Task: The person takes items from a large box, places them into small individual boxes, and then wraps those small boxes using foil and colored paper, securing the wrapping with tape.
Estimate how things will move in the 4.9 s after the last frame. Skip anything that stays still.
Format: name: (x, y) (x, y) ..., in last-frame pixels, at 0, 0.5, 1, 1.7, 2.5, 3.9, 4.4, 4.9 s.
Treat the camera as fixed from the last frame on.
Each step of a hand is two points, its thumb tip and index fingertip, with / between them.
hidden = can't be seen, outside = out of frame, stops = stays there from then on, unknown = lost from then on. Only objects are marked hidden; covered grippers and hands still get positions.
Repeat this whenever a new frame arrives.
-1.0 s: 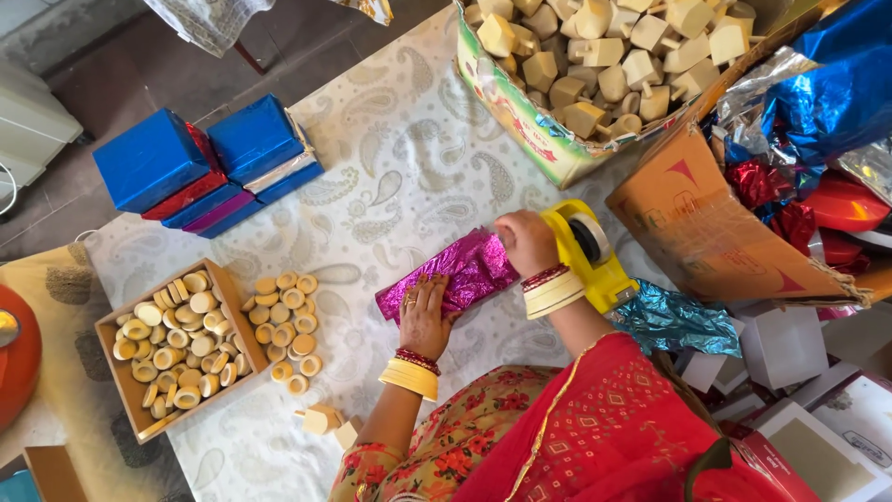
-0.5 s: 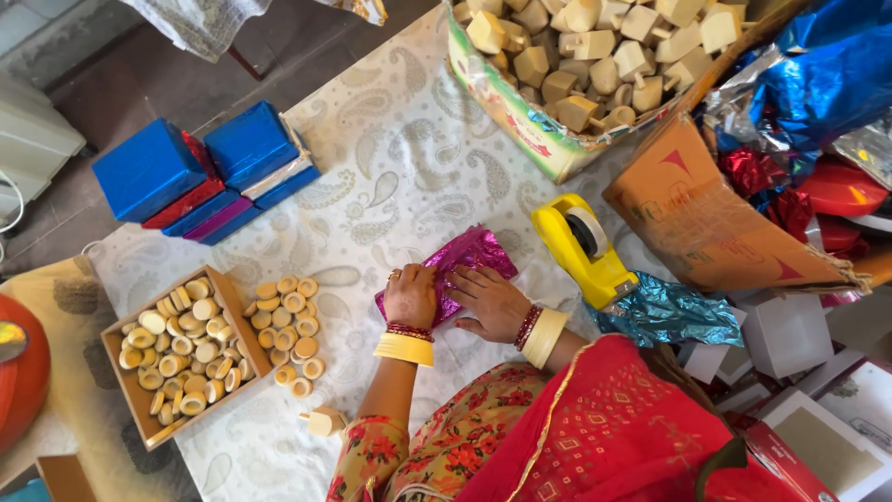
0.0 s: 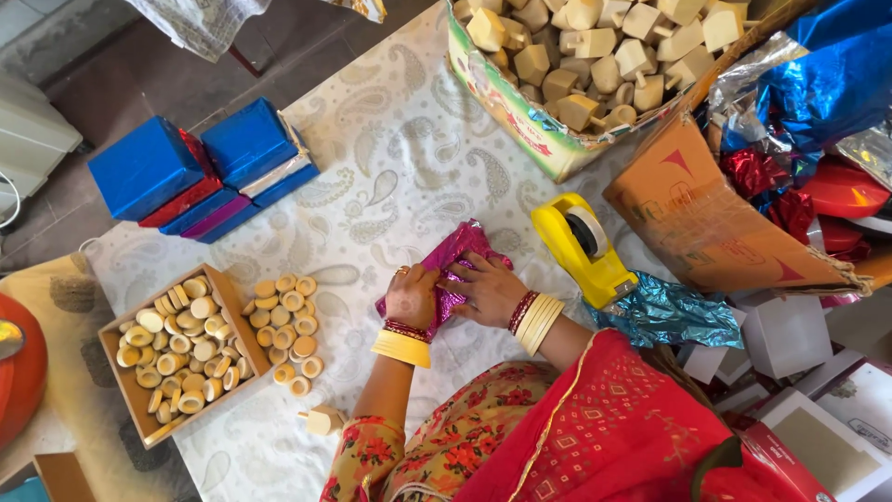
small box in magenta foil: (446, 279) (442, 274) (446, 276) (456, 276) (456, 276) (459, 277) stops
left hand: (429, 284)/(437, 273) (440, 294)/(442, 272) (467, 317)/(441, 276) (473, 316)/(449, 275) (475, 315)/(450, 274) (481, 314)/(458, 281) (488, 309)/(464, 280) (485, 310)/(468, 284)
right hand: (453, 312)/(441, 282) (456, 284)/(455, 264) (504, 282)/(502, 273) (636, 282)/(637, 280) (658, 305)/(676, 289) (522, 309)/(533, 289) (480, 264)/(484, 240) (485, 260)/(489, 232)

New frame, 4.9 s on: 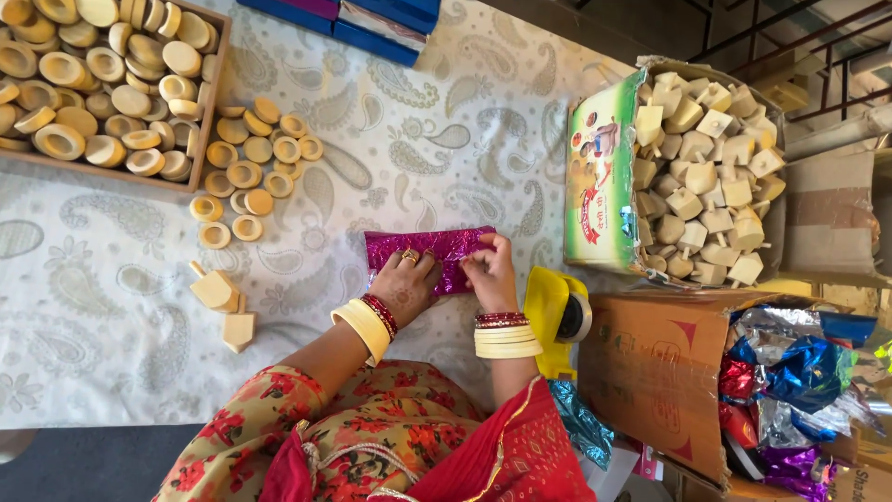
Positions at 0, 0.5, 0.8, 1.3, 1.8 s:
right hand: (462, 259)/(480, 239) (455, 254)/(473, 225) (457, 258)/(479, 217) (482, 278)/(489, 244) (464, 306)/(464, 254)

